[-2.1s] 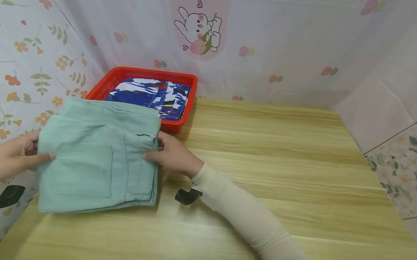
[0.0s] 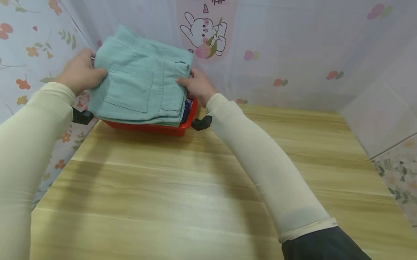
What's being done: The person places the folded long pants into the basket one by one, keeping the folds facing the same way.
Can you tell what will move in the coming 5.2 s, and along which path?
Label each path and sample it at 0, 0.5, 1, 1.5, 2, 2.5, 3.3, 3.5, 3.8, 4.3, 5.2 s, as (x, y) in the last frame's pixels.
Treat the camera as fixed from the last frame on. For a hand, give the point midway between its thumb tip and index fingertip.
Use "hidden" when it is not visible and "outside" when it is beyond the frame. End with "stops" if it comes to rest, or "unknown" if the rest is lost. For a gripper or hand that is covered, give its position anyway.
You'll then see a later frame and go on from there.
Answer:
folded mint green pants: (141, 81) (145, 88) (150, 94) (153, 94) stops
left hand: (100, 63) (112, 69) (120, 81) (123, 104) (128, 115) (127, 113) unknown
right hand: (178, 74) (182, 82) (185, 87) (195, 100) (192, 105) stops

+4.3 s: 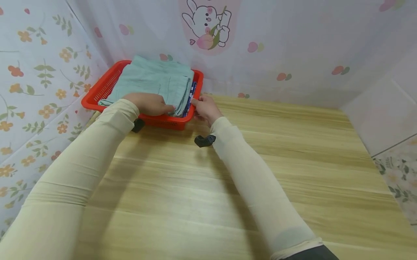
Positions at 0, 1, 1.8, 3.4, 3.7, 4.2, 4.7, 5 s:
folded mint green pants: (154, 85) (154, 85) (154, 87) (160, 94) (147, 78) (144, 81) (160, 90) (157, 91)
left hand: (169, 111) (173, 112) (121, 105) (185, 80) (191, 83) (191, 86) (183, 76) (161, 75)

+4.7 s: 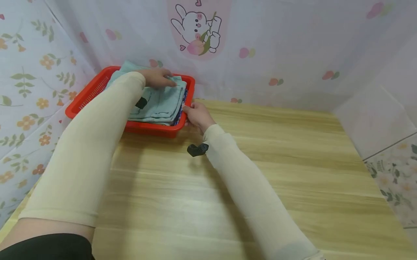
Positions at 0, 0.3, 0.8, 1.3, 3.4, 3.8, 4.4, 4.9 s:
left hand: (174, 81) (150, 80) (150, 87) (149, 93) (174, 83) (142, 80) (146, 87) (162, 79)

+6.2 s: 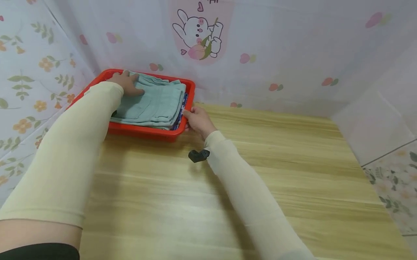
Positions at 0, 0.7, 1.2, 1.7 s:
left hand: (142, 82) (144, 90) (147, 93) unknown

